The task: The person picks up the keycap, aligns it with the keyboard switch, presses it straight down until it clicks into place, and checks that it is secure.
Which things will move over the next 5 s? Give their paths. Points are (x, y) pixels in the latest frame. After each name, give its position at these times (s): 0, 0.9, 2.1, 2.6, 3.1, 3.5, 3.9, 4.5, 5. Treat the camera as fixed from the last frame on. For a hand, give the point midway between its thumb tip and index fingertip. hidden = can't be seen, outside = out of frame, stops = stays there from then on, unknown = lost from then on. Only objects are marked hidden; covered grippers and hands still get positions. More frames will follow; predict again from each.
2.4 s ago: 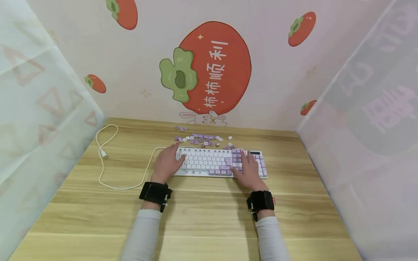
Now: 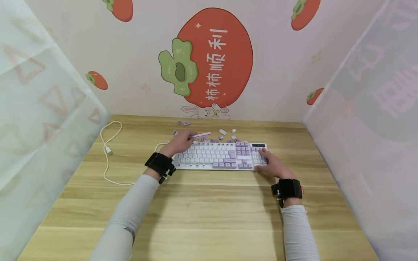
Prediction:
long purple spacebar keycap: (198, 136) (199, 160) (199, 164) (201, 164) (202, 164) (197, 163) stops
left hand: (193, 137) (195, 160) (193, 167) (191, 167) (194, 168) (191, 149) (192, 140) (192, 138) (191, 133)

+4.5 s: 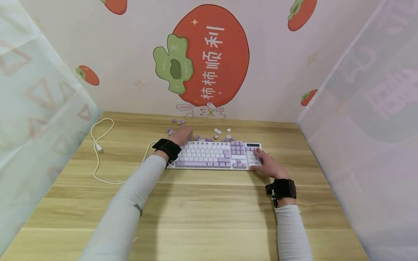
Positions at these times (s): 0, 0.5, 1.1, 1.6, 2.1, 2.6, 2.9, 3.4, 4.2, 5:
wide purple Shift keycap: hidden (187, 131) (183, 131) (171, 144) (164, 154) (165, 157) stops
left hand: (186, 137) (186, 132) (183, 133) (172, 147) (164, 157) stops

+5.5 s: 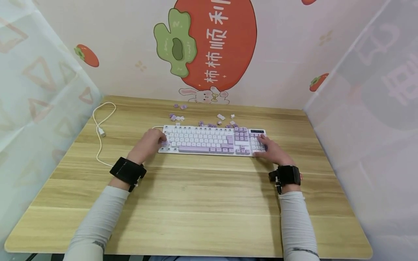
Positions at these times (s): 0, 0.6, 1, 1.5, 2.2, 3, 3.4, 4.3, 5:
left hand: (162, 142) (163, 143) (161, 144) (161, 145) (163, 145) (163, 144) (162, 148) (164, 122) (171, 116)

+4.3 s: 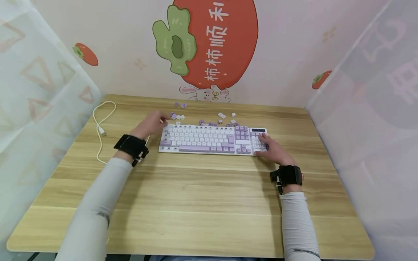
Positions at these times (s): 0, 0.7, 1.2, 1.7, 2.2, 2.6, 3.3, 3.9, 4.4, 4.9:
purple Caps Lock keycap: (173, 117) (173, 116) (173, 114) (172, 114) (170, 116) (168, 119) (165, 124) (163, 124) (163, 131) (165, 134)
left hand: (164, 122) (171, 115) (171, 115) (170, 115) (170, 116) (169, 119) (164, 124) (161, 124) (162, 132) (163, 134)

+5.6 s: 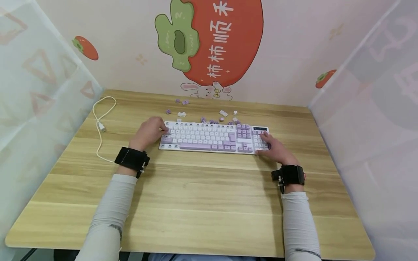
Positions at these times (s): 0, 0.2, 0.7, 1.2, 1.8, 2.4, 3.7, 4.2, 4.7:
left hand: (164, 132) (164, 132) (164, 132) (163, 132) (161, 132) (161, 134) (181, 108) (183, 100) (178, 99)

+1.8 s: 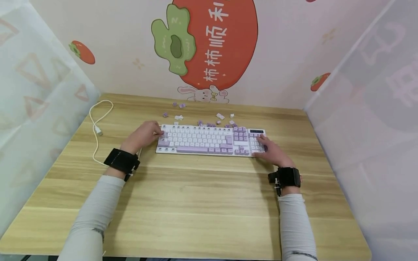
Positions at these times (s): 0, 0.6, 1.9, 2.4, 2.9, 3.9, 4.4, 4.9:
small purple Tab keycap: (182, 106) (182, 106) hidden (182, 103) (177, 102) (165, 133) stops
left hand: (159, 135) (159, 137) (179, 112) (181, 103) (176, 102) (162, 134) (160, 139) (159, 139)

